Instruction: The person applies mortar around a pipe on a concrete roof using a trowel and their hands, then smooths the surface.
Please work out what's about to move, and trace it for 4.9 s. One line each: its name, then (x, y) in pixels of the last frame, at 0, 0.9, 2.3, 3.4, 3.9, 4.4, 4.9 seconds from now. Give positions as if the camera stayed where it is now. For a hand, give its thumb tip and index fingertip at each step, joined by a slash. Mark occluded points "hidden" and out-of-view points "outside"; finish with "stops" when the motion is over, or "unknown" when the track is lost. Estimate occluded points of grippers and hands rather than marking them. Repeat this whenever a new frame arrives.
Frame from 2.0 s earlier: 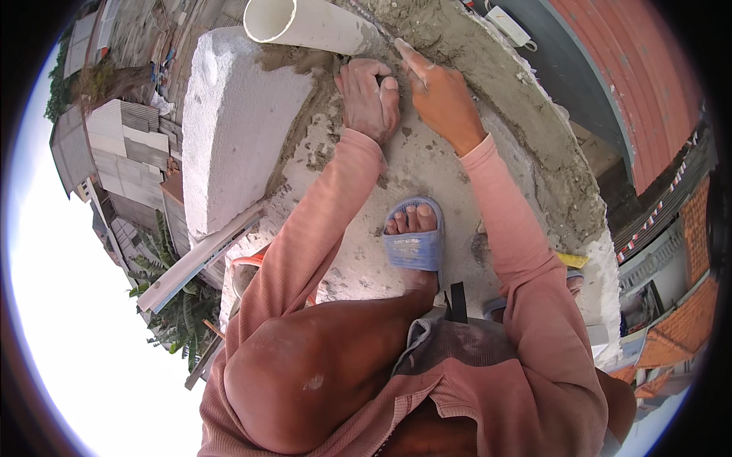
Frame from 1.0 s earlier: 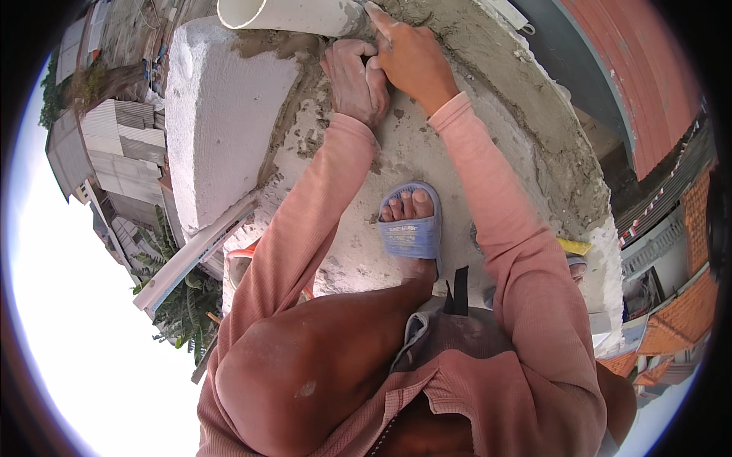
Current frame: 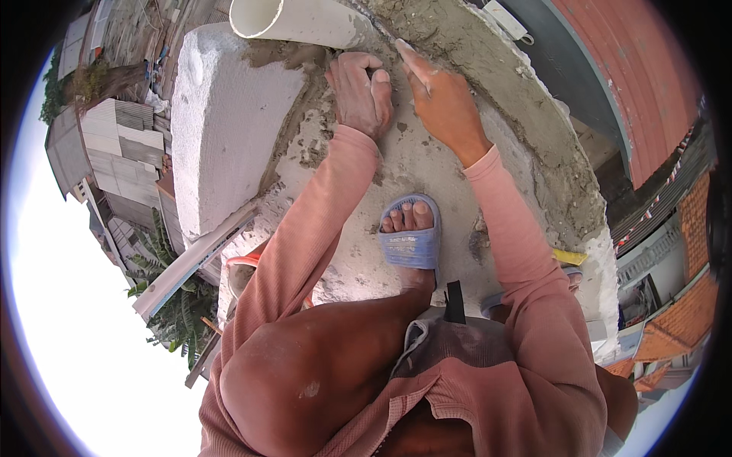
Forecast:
thin rusty hacksaw blade: (373, 22) (364, 4) (366, 18) (364, 15) (371, 17) (373, 15) (380, 27)
left hand: (385, 73)/(375, 61) (384, 70)/(377, 52) outside outside outside outside outside
right hand: (407, 66)/(394, 34) (410, 53)/(403, 26) (420, 87)/(406, 60) (411, 68)/(423, 89) (418, 63)/(426, 99) (421, 61)/(424, 98) (425, 66)/(423, 101)

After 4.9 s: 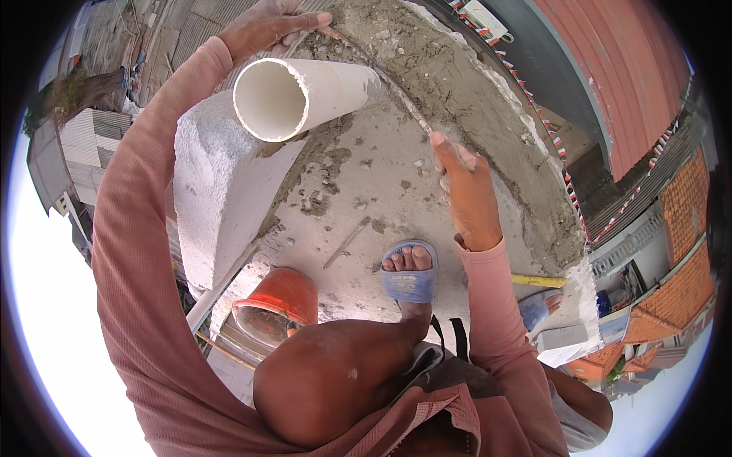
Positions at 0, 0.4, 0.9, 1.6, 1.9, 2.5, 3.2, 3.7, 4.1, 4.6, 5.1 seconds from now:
thin rusty hacksaw blade: (385, 78) (388, 78) (385, 82) (371, 59) (367, 52) (378, 73) (380, 67) (387, 77) (384, 74) (381, 56) (383, 73)
left hand: (329, 9)/(306, 24) (333, 10)/(315, 29) (328, 13)/(305, 32) outside/(274, 18) outside/(293, 7) (320, 4)/(305, 17) outside/(296, 10) (318, 2)/(298, 15) (329, 4)/(309, 6) outside/(292, 8) (316, 1)/(300, 15)
right hand: (432, 128)/(427, 160) (438, 148)/(437, 182) (441, 142)/(440, 165) (412, 127)/(414, 145) (424, 112)/(425, 133) (439, 126)/(437, 147) (432, 127)/(426, 136) (433, 132)/(424, 151) (430, 134)/(421, 150) (422, 120)/(418, 143) (424, 133)/(424, 159)

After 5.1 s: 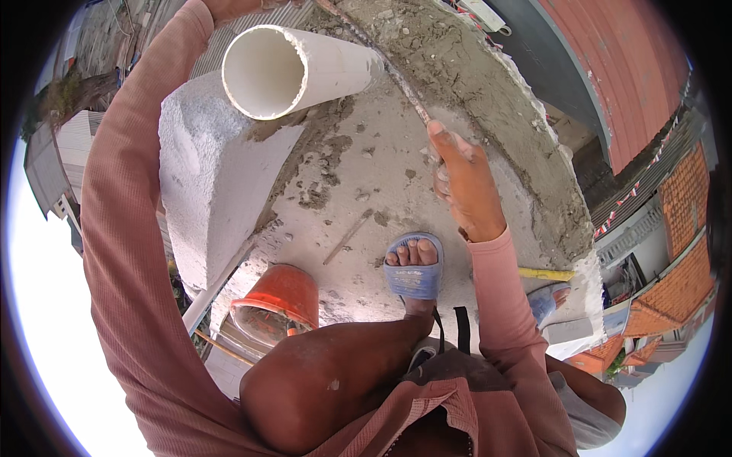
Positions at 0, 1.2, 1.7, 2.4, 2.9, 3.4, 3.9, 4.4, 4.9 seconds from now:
thin rusty hacksaw blade: (382, 57) (359, 36) (397, 65) (388, 61) (377, 44) (396, 57) (458, 44) (423, 89) (399, 71)
left hand: outside/(292, 1) outside outside/(316, 8) (350, 190)/(354, 172) (411, 236)/(399, 239) (33, 182)/(62, 134) (347, 48)/outside (270, 9)/(274, 9) outside
right hand: (428, 118)/(427, 146) (407, 90)/(420, 103) (428, 125)/(435, 136) (435, 106)/(441, 96) (426, 113)/(414, 79) (442, 127)/(433, 100) (509, 149)/(503, 134) (492, 169)/(487, 158) (477, 145)/(472, 119)

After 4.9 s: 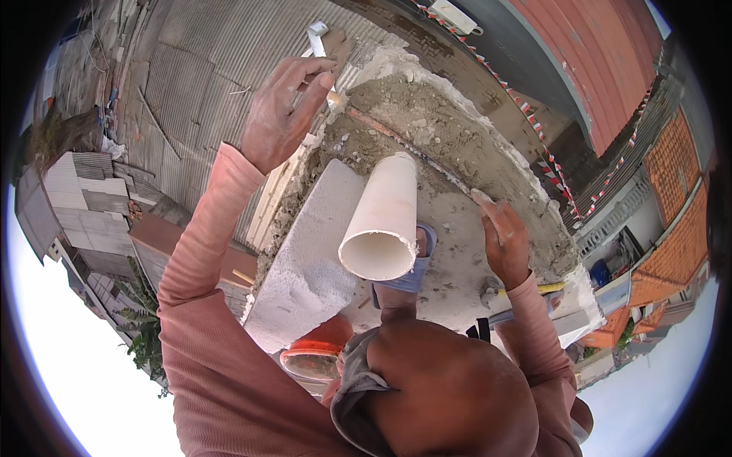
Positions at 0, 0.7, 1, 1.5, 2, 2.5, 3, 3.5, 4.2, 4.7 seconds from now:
thin rusty hacksaw blade: (419, 153) (491, 129) (446, 152) (441, 158) (410, 152) (413, 157) (410, 153) (374, 128) (379, 133) (389, 141)
left hand: (324, 84)/(318, 63) (295, 114)/(310, 103) (313, 112)/(293, 82) (282, 96)/(267, 67) (354, 106)/(343, 99) (338, 113)/(324, 116) (343, 96)/(321, 114) (304, 75)/(292, 98) (320, 75)/(306, 89) (325, 74)/(312, 91)
right hand: (485, 215)/(481, 196) (526, 218)/(526, 204) (498, 216)/(497, 204) (495, 223)/(495, 208) (463, 218)/(457, 202) (479, 211)/(475, 210) (469, 207)/(466, 213) (444, 194)/(441, 195) (448, 204)/(443, 205) (447, 205)/(445, 209)

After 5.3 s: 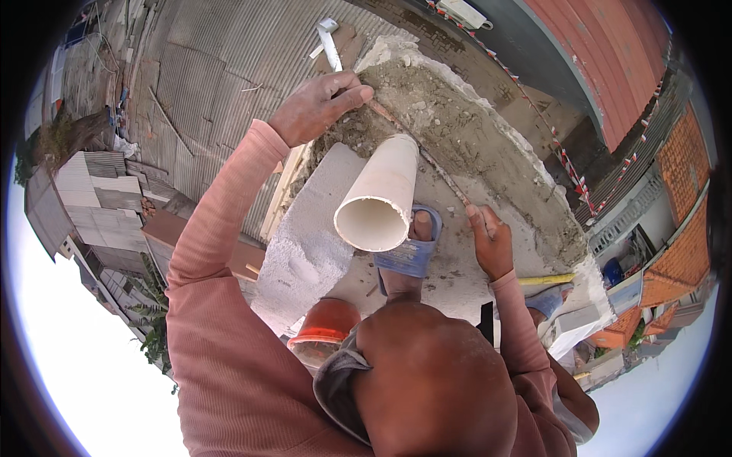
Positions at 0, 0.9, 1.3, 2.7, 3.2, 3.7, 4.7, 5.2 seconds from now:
thin rusty hacksaw blade: (423, 152) (400, 130) (374, 111) (399, 131) (383, 118) (420, 153) (406, 139) (406, 135)
left hand: (355, 85)/(337, 99) (334, 74)/(320, 92) (318, 68)/(310, 76) (326, 70)/(314, 81) (319, 59)/(303, 70) (361, 91)/(342, 97) (337, 74)/(322, 77) (345, 74)/(333, 85)
right hand: (465, 207)/(463, 211) (455, 195)/(454, 201) (444, 186)/(441, 193) (453, 198)/(450, 213) (443, 185)/(441, 204) (462, 214)/(458, 227) (452, 210)/(450, 219) (458, 201)/(455, 212)

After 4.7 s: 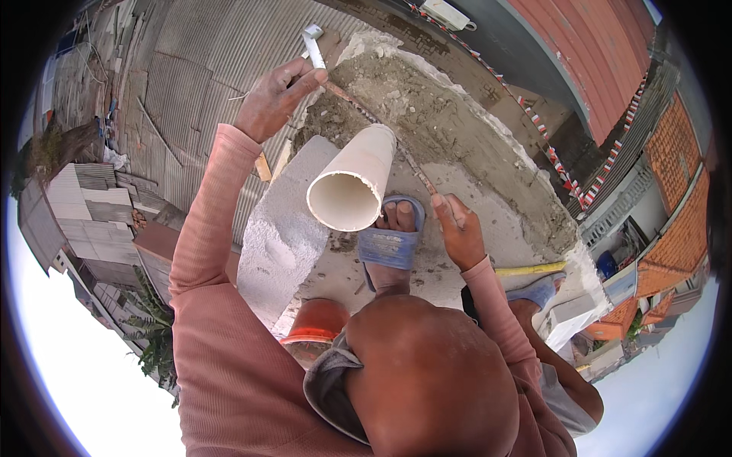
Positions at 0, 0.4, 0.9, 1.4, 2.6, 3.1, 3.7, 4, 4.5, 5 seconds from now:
thin rusty hacksaw blade: (385, 129) (385, 126) (346, 101) (388, 135) (361, 119) (392, 141) (349, 106) (344, 106) (383, 136) (360, 116)
left hand: (316, 68)/(303, 73) (324, 68)/(313, 81) (285, 62)/(279, 79) (322, 78)/(310, 96) (295, 65)/(295, 83) (312, 78)/(301, 95) (284, 56)/(280, 76) (290, 71)/(283, 87) (308, 81)/(296, 98) (291, 69)/(287, 84)
right hand: (435, 198)/(434, 209) (440, 189)/(438, 202) (422, 167)/(424, 178) (439, 197)/(440, 211) (419, 181)/(419, 158) (434, 203)/(430, 184) (413, 187)/(406, 163) (412, 186)/(405, 161) (431, 198)/(425, 176) (420, 192)/(416, 172)

